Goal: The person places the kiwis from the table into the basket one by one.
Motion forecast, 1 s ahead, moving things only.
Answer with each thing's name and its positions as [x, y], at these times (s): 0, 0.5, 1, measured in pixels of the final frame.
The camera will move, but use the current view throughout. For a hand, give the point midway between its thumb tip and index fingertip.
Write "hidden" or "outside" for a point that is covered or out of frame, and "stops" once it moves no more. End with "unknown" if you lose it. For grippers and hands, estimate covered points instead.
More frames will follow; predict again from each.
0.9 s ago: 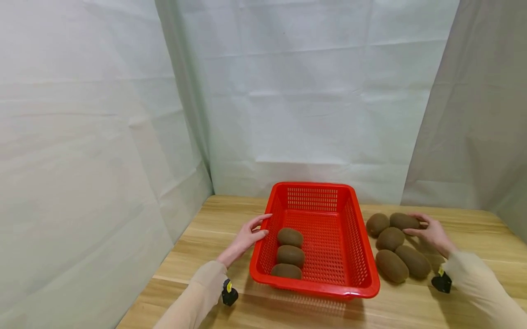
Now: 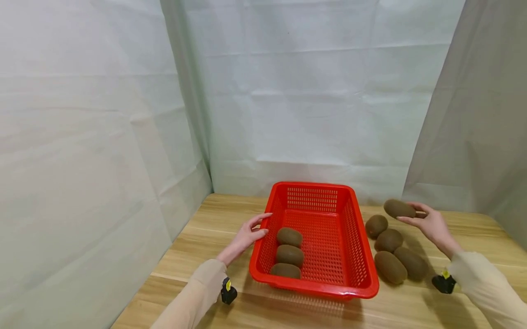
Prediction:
brown kiwi: [399, 209] [384, 204] [362, 195]
right hand: [397, 211] [382, 206] [359, 197]

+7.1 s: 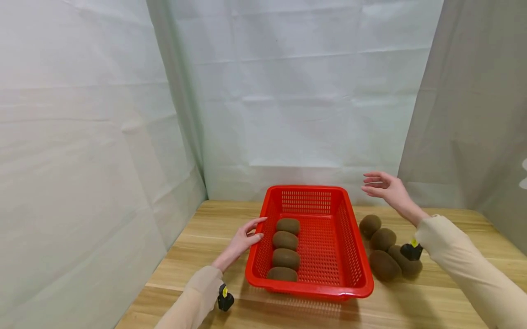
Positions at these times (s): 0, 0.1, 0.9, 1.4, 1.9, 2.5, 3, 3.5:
brown kiwi: [370, 226] [370, 226] [370, 226] [370, 226] [370, 226] [371, 226] [371, 215] [368, 199]
right hand: [356, 183] [359, 187] [370, 211] [368, 217] [364, 221] [361, 226] [362, 213] [360, 198]

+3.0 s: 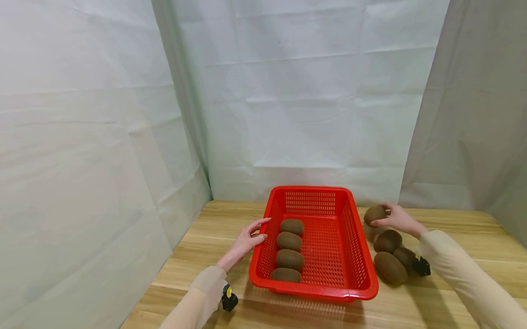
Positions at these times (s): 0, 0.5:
brown kiwi: [375, 217] [372, 200]
right hand: [367, 214] [365, 199]

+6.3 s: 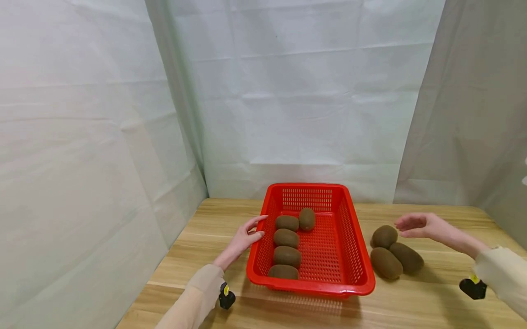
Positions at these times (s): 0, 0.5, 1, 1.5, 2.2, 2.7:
brown kiwi: [407, 258] [407, 258] [406, 257] [408, 254] [398, 221] [370, 212]
right hand: [392, 230] [401, 247] [401, 254] [405, 250] [395, 219] [368, 207]

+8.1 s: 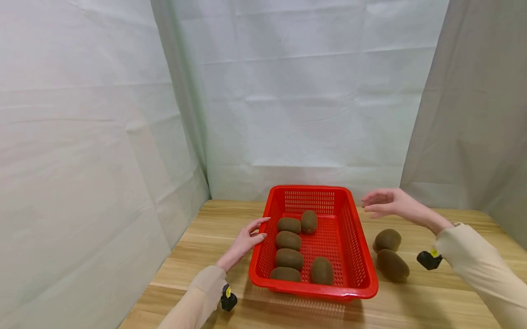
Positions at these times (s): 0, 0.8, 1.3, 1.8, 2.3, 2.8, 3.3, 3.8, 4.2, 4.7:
brown kiwi: [387, 240] [387, 240] [387, 240] [387, 240] [387, 241] [387, 241] [388, 231] [388, 217] [386, 210] [366, 207]
right hand: [359, 206] [385, 220] [387, 230] [386, 233] [382, 237] [384, 237] [385, 228] [386, 214] [383, 206] [361, 202]

